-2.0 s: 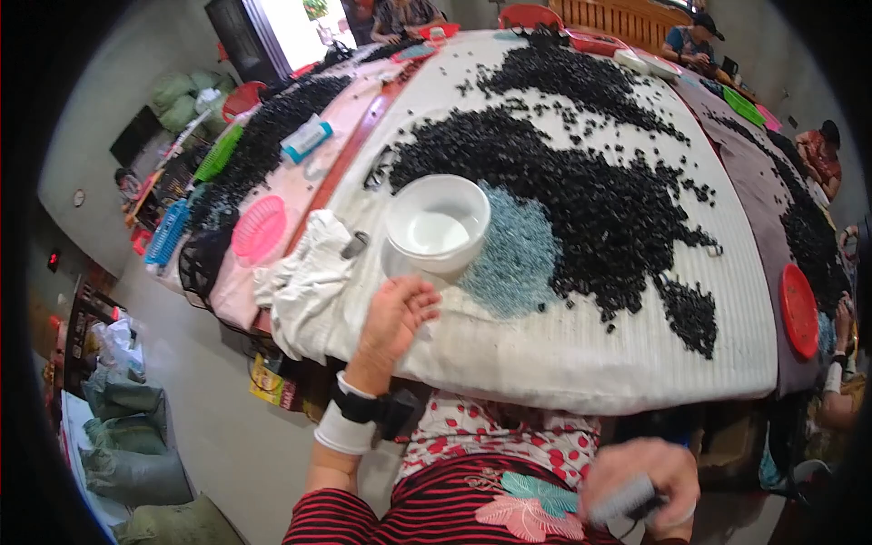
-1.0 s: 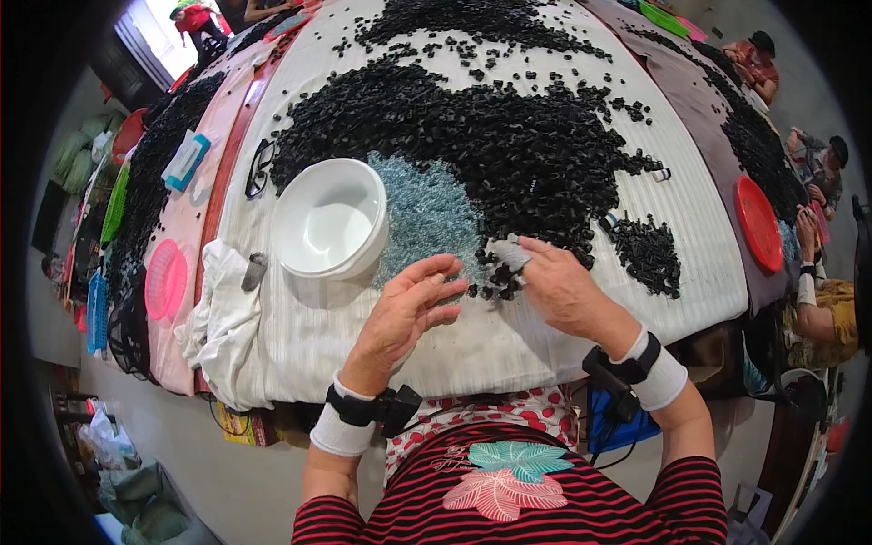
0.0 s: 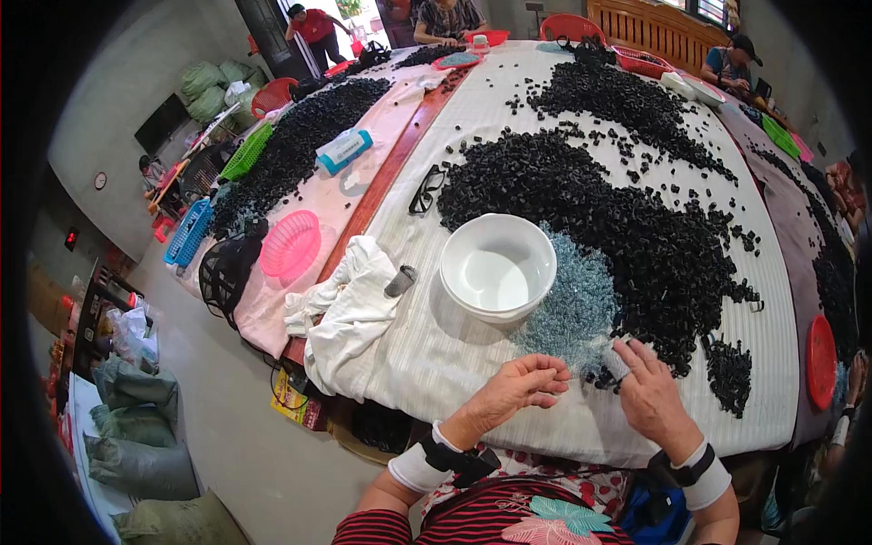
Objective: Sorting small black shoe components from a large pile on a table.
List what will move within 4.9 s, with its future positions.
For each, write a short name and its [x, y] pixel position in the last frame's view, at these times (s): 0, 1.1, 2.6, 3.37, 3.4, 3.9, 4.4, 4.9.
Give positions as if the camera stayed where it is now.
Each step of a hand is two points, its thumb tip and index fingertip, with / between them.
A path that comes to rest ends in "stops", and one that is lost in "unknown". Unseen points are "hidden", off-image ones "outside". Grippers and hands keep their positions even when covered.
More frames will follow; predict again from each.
left hand: [551, 371]/[562, 367] [574, 341]/[584, 336] [552, 368]/[565, 361] [548, 371]/[556, 371] [547, 371]/[555, 371] [553, 373]/[560, 373] [548, 378]/[555, 379] [544, 377]/[550, 378]
right hand: [625, 389]/[622, 374] [637, 384]/[632, 373] [638, 418]/[637, 414] [707, 338]/[715, 336] [708, 337]/[715, 334] [740, 356]/[741, 349] [703, 379]/[703, 373] [718, 389]/[719, 379]

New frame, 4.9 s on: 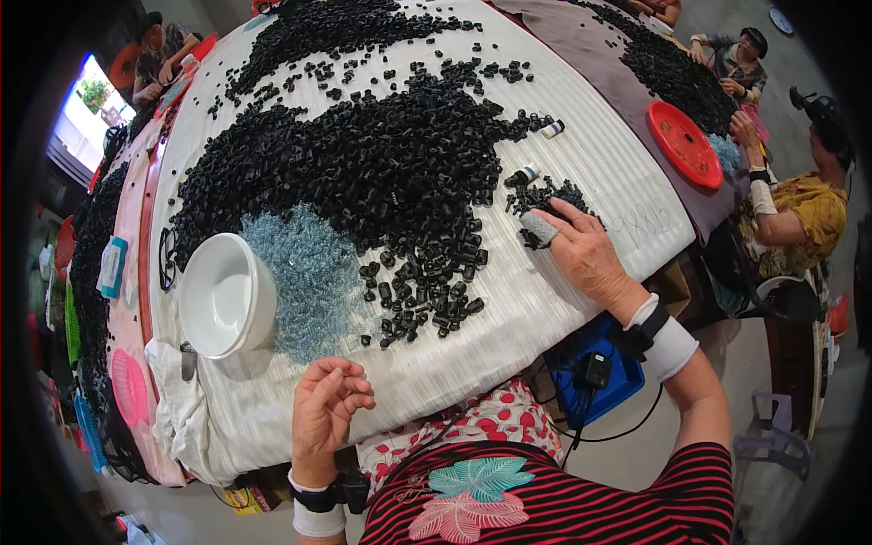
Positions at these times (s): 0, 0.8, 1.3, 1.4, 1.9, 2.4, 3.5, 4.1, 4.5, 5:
left hand: [333, 370]/[343, 365] [323, 374]/[333, 367] [327, 365]/[341, 352] [328, 359]/[343, 345] [308, 341]/[319, 321] [365, 280]/[371, 257] [239, 325]/[262, 344] [287, 360]/[309, 369] [335, 347]/[361, 334] [298, 336]/[319, 314]
right hand: [555, 246]/[550, 236] [483, 225]/[469, 220] [441, 303]/[430, 280] [438, 311]/[429, 292] [423, 330]/[410, 305] [436, 328]/[428, 303] [445, 327]/[435, 322] [466, 292]/[460, 264] [421, 329]/[419, 313] [433, 330]/[423, 317]

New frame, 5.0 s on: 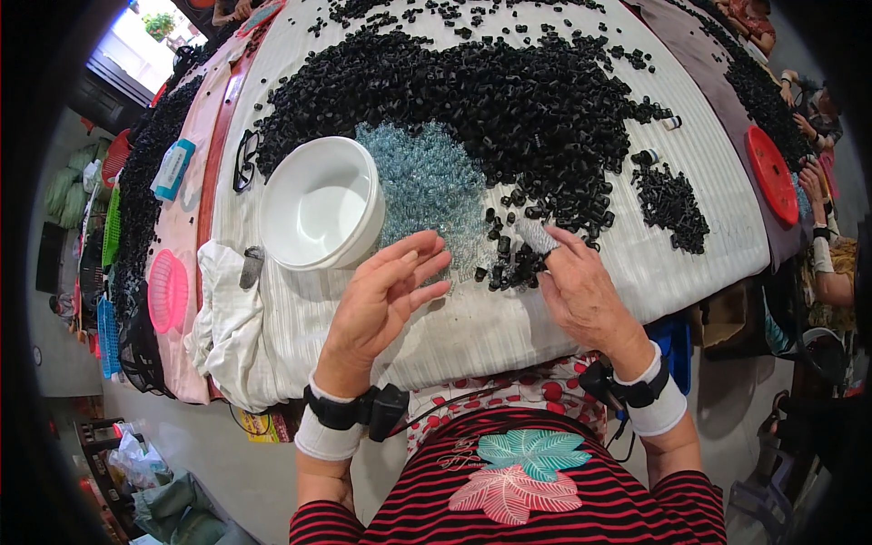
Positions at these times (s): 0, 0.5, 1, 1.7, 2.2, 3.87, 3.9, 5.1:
left hand: [409, 254]/[431, 238] [421, 282]/[446, 269] [427, 283]/[453, 276] [436, 292]/[454, 288] [451, 292]/[461, 285] unknown
right hand: [547, 280]/[539, 265] [538, 264]/[527, 237] [541, 265]/[544, 255] [519, 266]/[525, 256] [520, 262]/[521, 254] [533, 248]/[534, 246] [533, 248]/[532, 245] [521, 293]/[501, 269]

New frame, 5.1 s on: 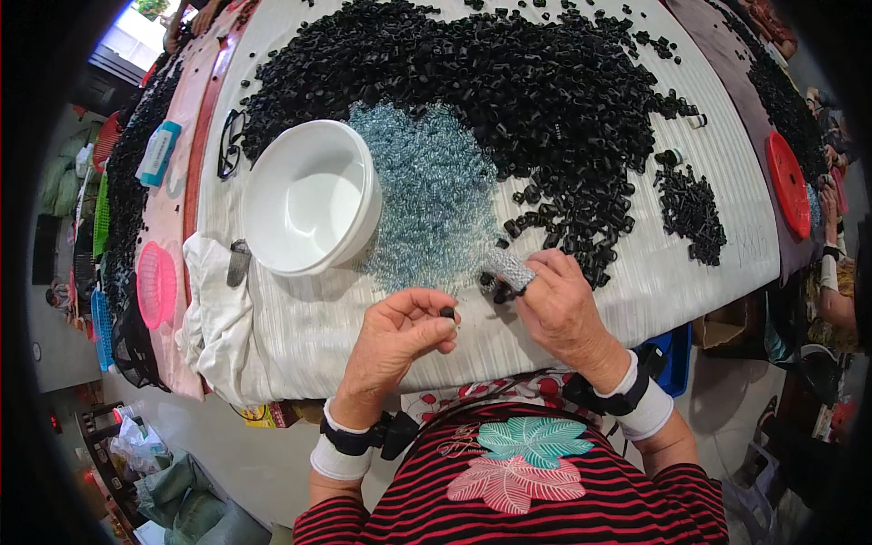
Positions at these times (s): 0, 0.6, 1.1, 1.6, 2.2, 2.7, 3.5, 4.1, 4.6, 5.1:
small black plastic cap: [447, 313] [444, 315] [488, 299] [504, 290] hidden hidden hidden [498, 274] [514, 309] [508, 306]
left hand: [442, 318]/[444, 301] [443, 326]/[445, 309] [486, 310]/[483, 292] [530, 293]/[523, 280] [507, 276]/[511, 291] [513, 268]/[521, 296] [529, 294]/[524, 291] [517, 285]/[517, 265] [520, 326]/[521, 297] [517, 320]/[519, 281]
right hand: [527, 296]/[508, 273] [528, 277]/[533, 273] [545, 267]/[545, 231] [538, 268]/[540, 244] [532, 271]/[536, 243] [541, 264]/[545, 239] [547, 282]/[546, 248] [563, 279]/[563, 254] [548, 303]/[552, 276] [535, 307]/[537, 279]

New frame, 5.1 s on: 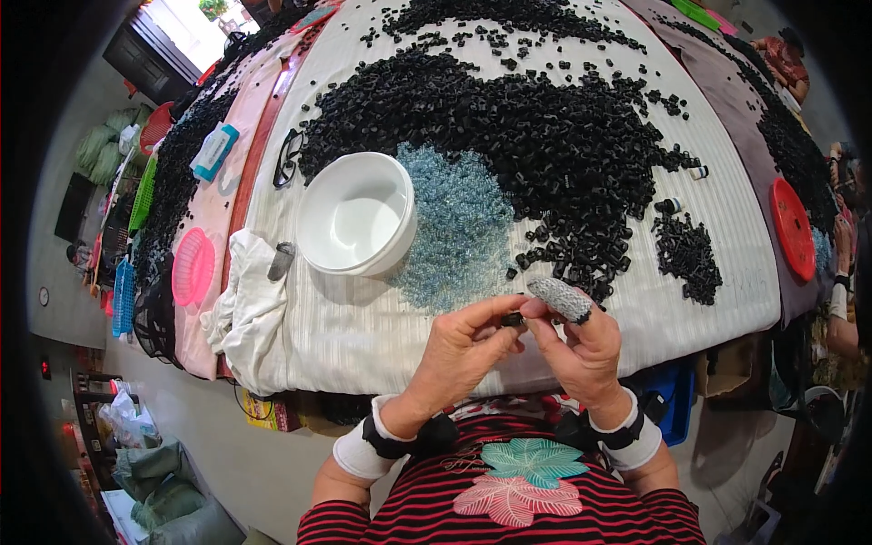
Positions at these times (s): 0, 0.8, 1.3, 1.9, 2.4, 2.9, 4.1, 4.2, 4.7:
small black plastic cap: [511, 320] [514, 317] [522, 313] [534, 315] [535, 318] [526, 316] [489, 330] [490, 325] [502, 319]
left hand: [518, 333]/[523, 300] [515, 322]/[526, 297] [521, 320]/[529, 303] [529, 325]/[530, 306] [535, 327]/[532, 308] [525, 324]/[523, 306] [488, 338]/[484, 324] [488, 336]/[485, 321] [502, 332]/[498, 315]
right hand: [534, 321]/[536, 294] [532, 318]/[532, 297] [546, 320]/[550, 286] [550, 317]/[561, 288] [551, 318]/[555, 296] [548, 323]/[547, 301] [547, 297]/[549, 298] [548, 292]/[550, 293] [556, 289]/[558, 278]

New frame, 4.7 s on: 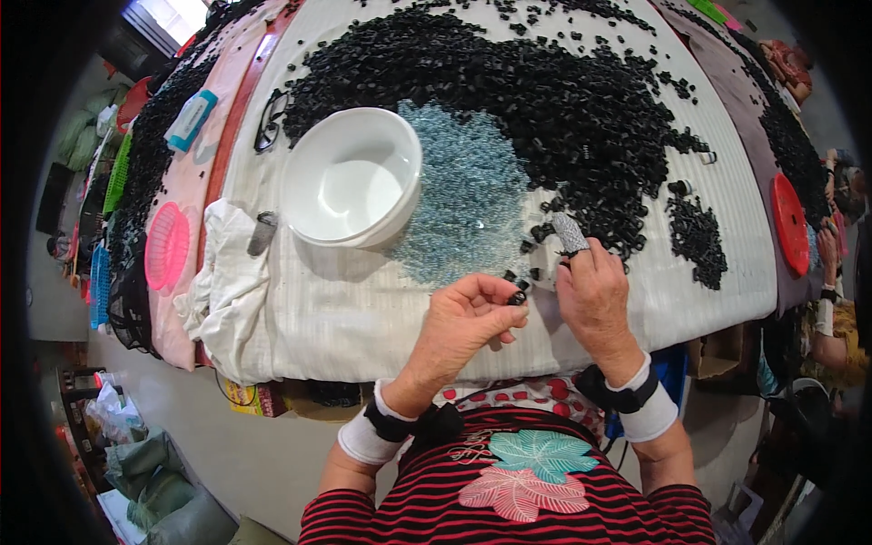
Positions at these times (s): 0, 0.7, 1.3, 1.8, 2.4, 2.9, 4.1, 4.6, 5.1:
small black plastic cap: [516, 298] [550, 293] [549, 286] [555, 290] [554, 287] [558, 280] [555, 293] [554, 299] [554, 309]
left hand: [517, 313]/[511, 294] [556, 305]/[546, 287] [552, 291]/[547, 277] [554, 300]/[550, 289] [557, 293]/[550, 284] [558, 285]/[553, 277] [551, 297]/[553, 297] [554, 308]/[554, 308] [551, 320]/[550, 317]
right hand: [571, 268]/[575, 256] [568, 286]/[593, 252] [567, 284]/[587, 267] [567, 284]/[589, 271] [567, 283]/[585, 270] [575, 277]/[585, 261] [546, 314]/[564, 285] [545, 319]/[560, 285] [548, 326]/[564, 306]

